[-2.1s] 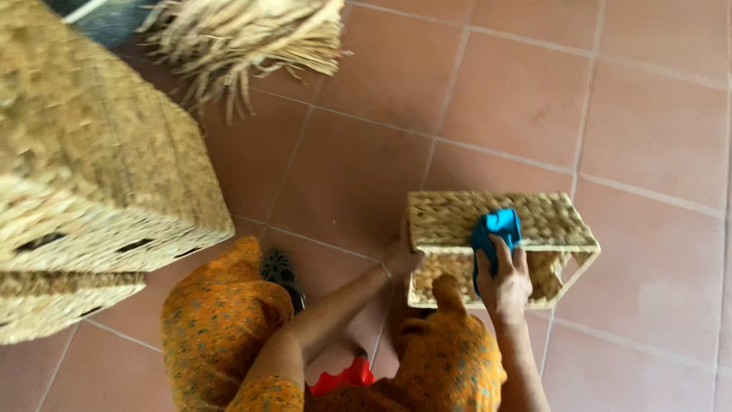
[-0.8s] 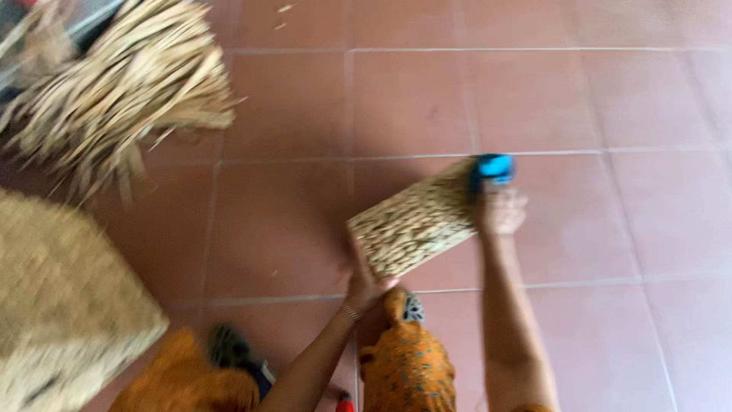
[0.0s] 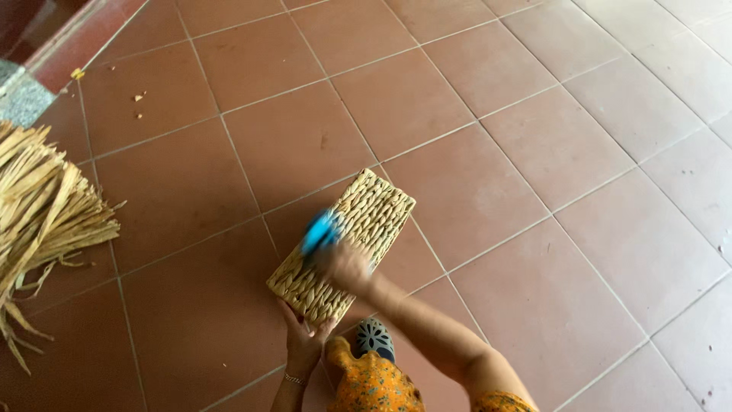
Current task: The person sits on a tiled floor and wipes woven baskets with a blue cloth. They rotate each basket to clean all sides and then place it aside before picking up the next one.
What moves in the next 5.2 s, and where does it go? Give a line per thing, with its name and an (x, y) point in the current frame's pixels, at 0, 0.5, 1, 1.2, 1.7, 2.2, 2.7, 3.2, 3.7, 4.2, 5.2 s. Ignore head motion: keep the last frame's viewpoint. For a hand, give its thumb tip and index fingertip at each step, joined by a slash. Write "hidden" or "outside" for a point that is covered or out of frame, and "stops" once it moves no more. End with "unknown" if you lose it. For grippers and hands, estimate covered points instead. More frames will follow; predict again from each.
blue cloth: (321, 235) (400, 174) (348, 211) (391, 178) (373, 195) (330, 268) (407, 204) (445, 256) (401, 255) (438, 239) (374, 242)
rectangular woven basket: (341, 248) (338, 247) (342, 244) (339, 243) (344, 243) (353, 239) (350, 241) (366, 250) (378, 269) (380, 272) (385, 271)
left hand: (333, 317)/(280, 296) (334, 316)/(281, 293) (333, 317)/(284, 288) (336, 313)/(285, 284) (337, 315)/(287, 287) (343, 319)/(293, 290) (325, 282)/(287, 264) (332, 291)/(290, 257) (336, 328)/(310, 298) (349, 331)/(319, 299) (322, 299)/(338, 297)
right hand: (335, 276)/(327, 254) (385, 192)/(391, 171) (363, 229)/(357, 218) (380, 201)/(385, 185) (369, 215)/(373, 209) (359, 282)/(349, 268) (402, 224)/(405, 202) (449, 250)/(455, 239) (394, 279)/(396, 267) (434, 250)/(437, 233) (377, 269)/(382, 263)

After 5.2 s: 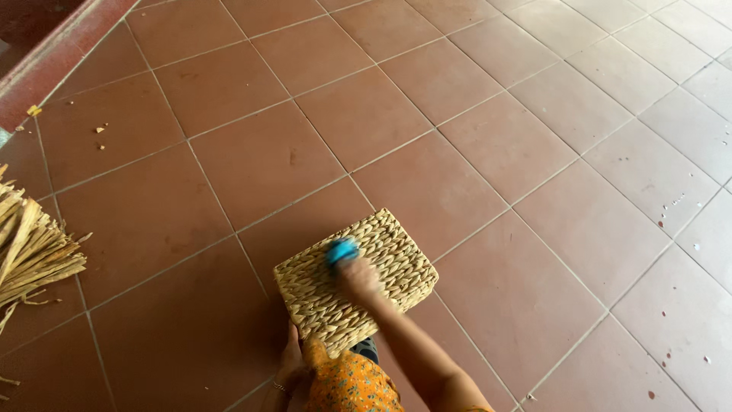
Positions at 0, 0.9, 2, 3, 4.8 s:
blue cloth: (342, 254) (329, 324) (430, 251) (337, 254) hidden
rectangular woven basket: (355, 282) (357, 274) (340, 254) (372, 260) outside
left hand: (294, 314)/(311, 311) (313, 346)/(295, 323) (303, 313)/(273, 294) (332, 328)/(312, 302) outside
right hand: (346, 280)/(352, 274) (362, 338)/(342, 325) (428, 253)/(430, 242) (356, 273)/(347, 260) unknown

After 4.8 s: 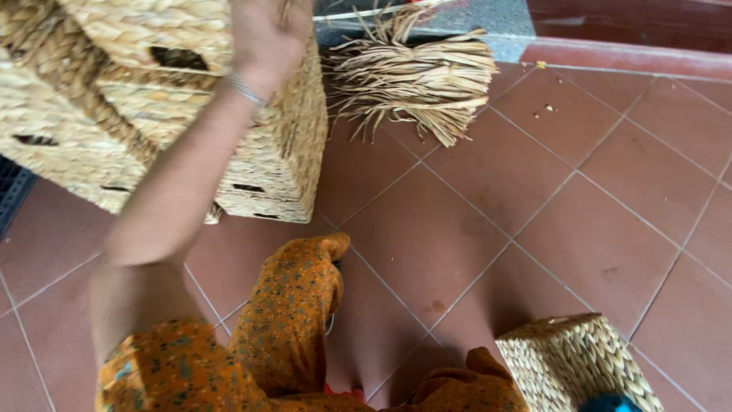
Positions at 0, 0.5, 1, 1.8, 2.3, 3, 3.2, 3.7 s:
blue cloth: hidden (570, 389) (557, 407) outside outside outside (551, 363) outside
rectangular woven basket: (575, 366) (575, 366) (575, 366) (575, 366) (575, 366) outside outside outside
rectangular woven basket: hidden hidden hidden (478, 238) (458, 247) stops
left hand: (305, 11)/outside (139, 15)/(137, 22) (345, 139)/(338, 141) (477, 215)/(468, 212) (461, 221)/(464, 218) (516, 357)/(522, 339) (507, 352)/(513, 346) (522, 353)/(507, 328)

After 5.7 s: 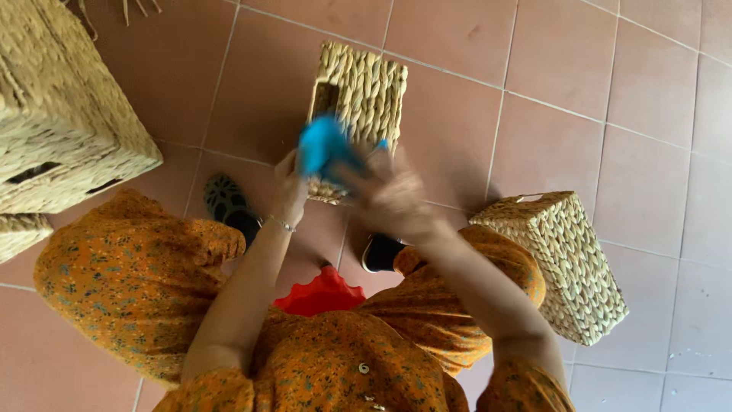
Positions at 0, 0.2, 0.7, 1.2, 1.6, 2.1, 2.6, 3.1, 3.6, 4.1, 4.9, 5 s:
blue cloth: (329, 151) (319, 163) (355, 74) (350, 49) (330, 165) (342, 48) (364, 150) (349, 139) (345, 145) (354, 81) (369, 64) (369, 55)
rectangular woven basket: (356, 118) (349, 116) (352, 122) (348, 126) (352, 116) (346, 128) (351, 119) (351, 122) (352, 120) (339, 112) (352, 123) (350, 128)
left hand: (302, 147)/(312, 161) (298, 160)/(312, 161) (308, 153)/(317, 171) (306, 154)/(313, 175) (304, 147)/(321, 168) (299, 153)/(322, 161) (302, 149)/(319, 165) (304, 153)/(313, 178) (300, 152)/(316, 173) (306, 148)/(325, 145) (315, 161)/(323, 183) (315, 167)/(323, 187)
right hand: (397, 149)/(357, 140) (332, 200)/(312, 182) (367, 121)/(351, 95) (359, 88)/(350, 57) (349, 190)/(328, 177) (342, 84)/(338, 52) (371, 167)/(365, 147) (368, 160)/(352, 143) (354, 173)/(349, 153) (377, 119)/(365, 92) (384, 98)/(375, 71) (377, 98)/(372, 63)

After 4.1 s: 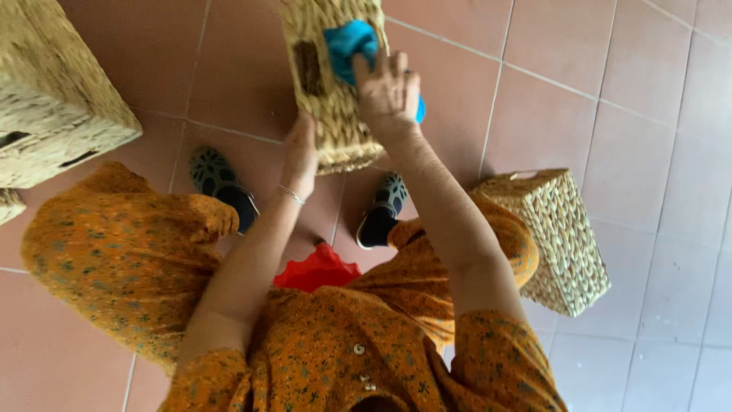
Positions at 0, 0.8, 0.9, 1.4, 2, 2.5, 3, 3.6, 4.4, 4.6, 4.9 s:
blue cloth: (355, 50) (371, 32) (371, 22) (378, 158) (335, 140) (350, 94) (315, 119) (284, 184) (312, 124) (371, 58) (290, 171)
rectangular woven basket: (336, 82) (350, 95) (348, 100) (354, 167) (347, 109) (321, 133) (322, 134) (322, 131) (324, 134) (321, 134) (321, 128)
left hand: (304, 120)/(323, 118) (313, 134)/(321, 156) (313, 140)/(321, 161) (295, 91)/(329, 95) (287, 128)/(297, 134) (268, 135)/(267, 151) (270, 138)/(266, 150) (266, 139)/(275, 155) (273, 129)/(275, 143) (270, 125)/(271, 139) (268, 131)/(269, 144)
right hand: (377, 92)/(366, 62) (385, 70)/(377, 40) (378, 69)/(373, 32) (385, 191)/(376, 169) (339, 179)/(336, 151) (343, 133)/(342, 105) (327, 156)/(321, 126) (307, 218)/(293, 192) (327, 159)/(322, 133) (360, 89)/(370, 68) (298, 208)/(295, 175)

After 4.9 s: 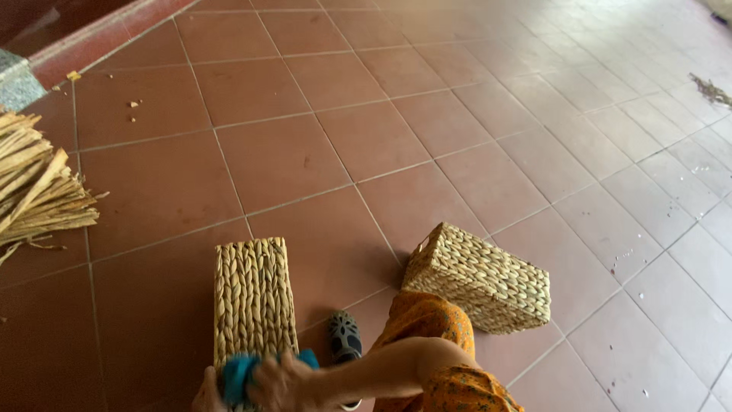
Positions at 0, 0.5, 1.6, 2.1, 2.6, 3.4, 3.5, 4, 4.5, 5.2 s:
blue cloth: (241, 377) (258, 256) (250, 347) (244, 352) (265, 227) (268, 244) (268, 229) (272, 258) (277, 292) (232, 367)
rectangular woven basket: (255, 317) (258, 324) (254, 295) (253, 289) (261, 300) (262, 305) (261, 308) (257, 321) (255, 320) (258, 302)
left hand: (208, 354)/(217, 364) (207, 362)/(214, 372) (207, 335)/(224, 331) (210, 330)/(228, 331) (224, 351)/(244, 370) (220, 360)/(237, 377) (219, 362)/(236, 377) (207, 365)/(229, 383) (206, 361)/(226, 375) (208, 354)/(227, 362)
right hand: (267, 406)/(248, 376) (265, 279)/(263, 262) (273, 376)/(256, 349) (272, 364)/(253, 353) (268, 243)/(265, 226) (281, 261)/(271, 244) (278, 244)/(271, 226) (278, 279)/(277, 259) (290, 315)/(286, 299) (262, 389)/(245, 382)

